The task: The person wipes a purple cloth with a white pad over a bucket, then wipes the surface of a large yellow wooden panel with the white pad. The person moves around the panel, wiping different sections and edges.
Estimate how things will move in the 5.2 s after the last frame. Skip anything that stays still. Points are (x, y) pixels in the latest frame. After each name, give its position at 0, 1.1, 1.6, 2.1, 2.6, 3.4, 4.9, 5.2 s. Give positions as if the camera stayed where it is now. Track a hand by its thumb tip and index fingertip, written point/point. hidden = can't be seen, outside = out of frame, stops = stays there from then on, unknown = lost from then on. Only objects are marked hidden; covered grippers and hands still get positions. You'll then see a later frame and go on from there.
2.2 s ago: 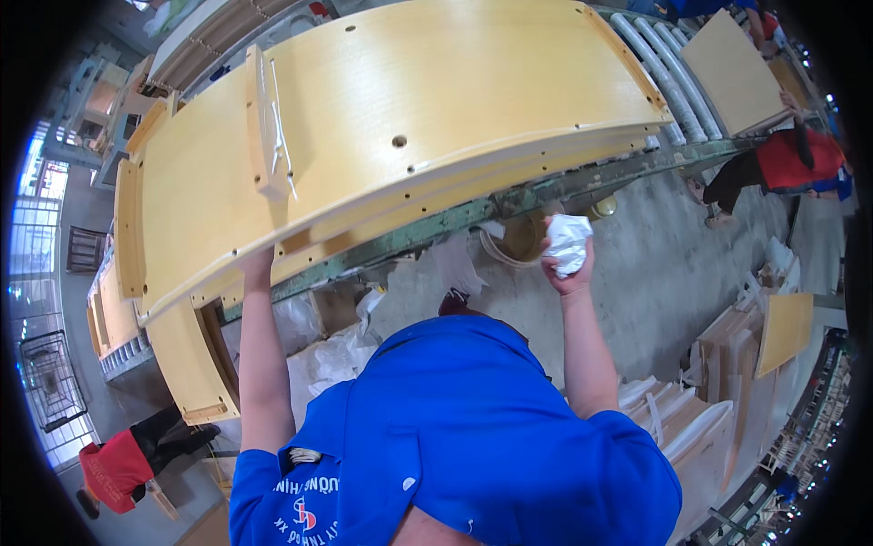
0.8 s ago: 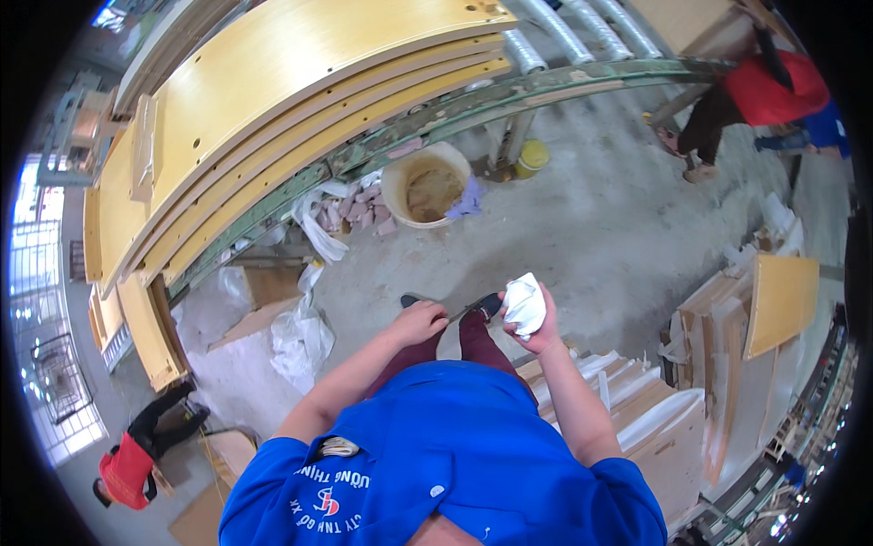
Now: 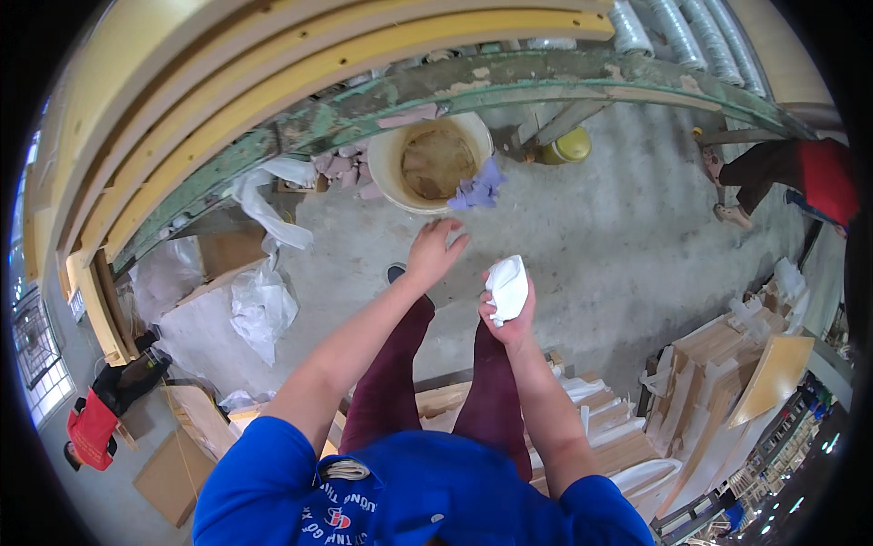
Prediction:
white pad: (506, 288) (491, 185) (408, 211) (379, 230) (397, 219) (329, 197) stops
purple cloth: (477, 187) (414, 152) (364, 220) (352, 221) (381, 237) (385, 239) (532, 190) (540, 195)
large cream plastic bucket: (430, 161) (430, 161) (430, 161) (430, 161) (430, 161) (430, 161) (434, 158) (446, 205)
left hand: (467, 238)/(458, 225) (404, 160)/(394, 151) (354, 235)/(347, 220) (352, 225)/(340, 216) (385, 238)/(381, 217) (335, 196)/(323, 191) (441, 223)/(437, 200) (443, 277)/(438, 264)
right hand: (525, 272)/(501, 262) (500, 170)/(481, 162) (418, 188)/(402, 185) (384, 209)/(378, 207) (406, 203)/(393, 204) (397, 231)/(393, 221) (545, 181)/(546, 156) (537, 186)/(557, 163)

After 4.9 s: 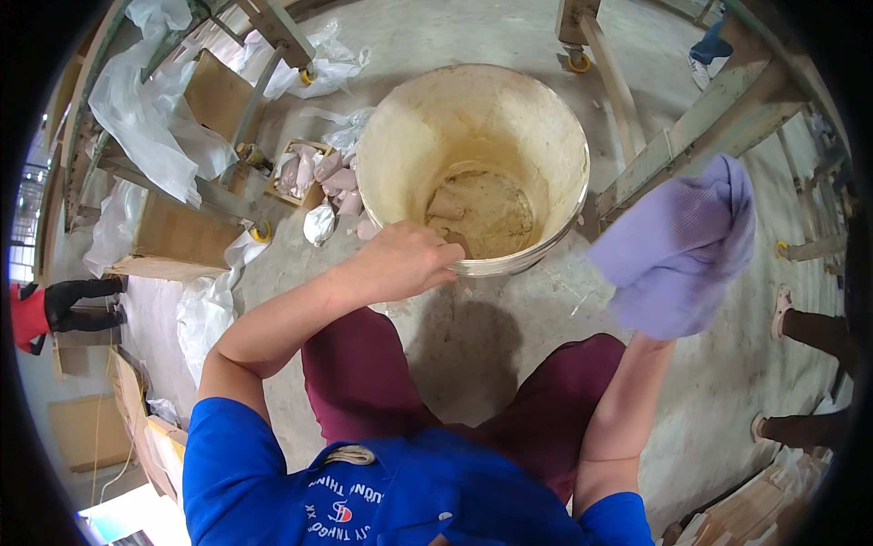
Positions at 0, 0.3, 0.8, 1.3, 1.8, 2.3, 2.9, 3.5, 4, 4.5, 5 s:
purple cloth: (678, 248) (687, 267) (691, 295) (691, 289) (648, 240) (531, 224) (546, 172) (522, 188) (558, 180) (549, 189) (553, 193)
large cream plastic bucket: (473, 171) (474, 261) (472, 278) stops
small pale pink powder pouch: (447, 205) (447, 205) (471, 213) (494, 222) (516, 231) (482, 185) (463, 121) (474, 120) (484, 154) (493, 153) (498, 159)
left hand: (452, 296)/(457, 250) (422, 400)/(422, 372) (454, 262)/(460, 253) (451, 270)/(451, 267) (502, 235)/(522, 208) (477, 207)/(494, 175) (432, 110)/(463, 114) (432, 121)/(471, 124) (490, 160)/(486, 122) (502, 172)/(484, 123) (510, 184)/(498, 132)
right hand: (702, 238)/(699, 189) (672, 253)/(713, 210) (639, 309)/(706, 261) (653, 288)/(691, 246) (630, 218)/(653, 186) (485, 223)/(494, 173) (535, 119)/(530, 104) (490, 153)/(521, 117) (526, 142)/(536, 130) (523, 143)/(547, 122) (523, 135)/(536, 131)

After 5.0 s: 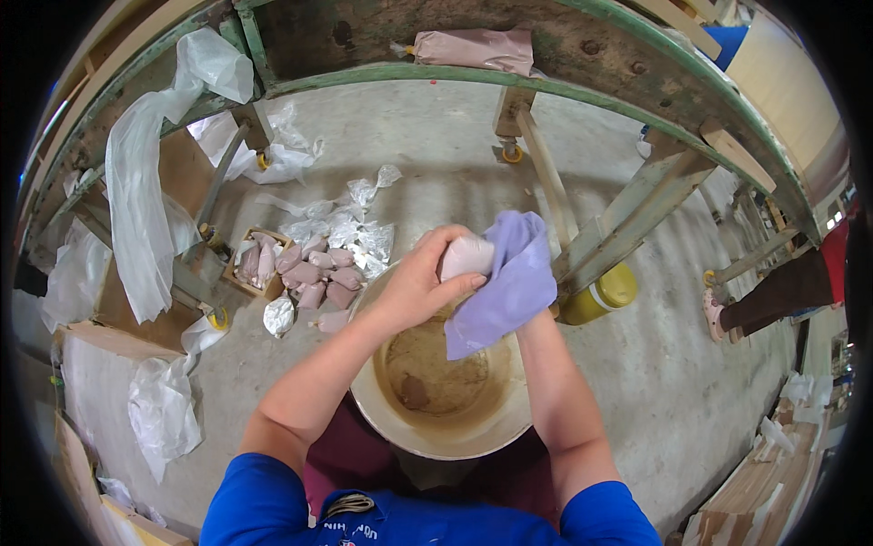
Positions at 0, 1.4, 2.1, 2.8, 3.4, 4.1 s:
purple cloth: (509, 283) (499, 275) (501, 287) (541, 265) (511, 275) (514, 282)
small pale pink powder pouch: (467, 259) (432, 248) (439, 248) (443, 246) (460, 259) (475, 262)
left hand: (479, 279)/(468, 238) (442, 240)/(427, 221) (445, 248)/(436, 234) (439, 240)/(438, 229) (447, 230)/(457, 225) (458, 228)/(466, 234)
right hand: (482, 237)/(490, 233) (459, 255)/(467, 243) (474, 252)/(480, 252) (500, 249)/(507, 232) (465, 257)/(480, 245) (469, 272)/(487, 242)

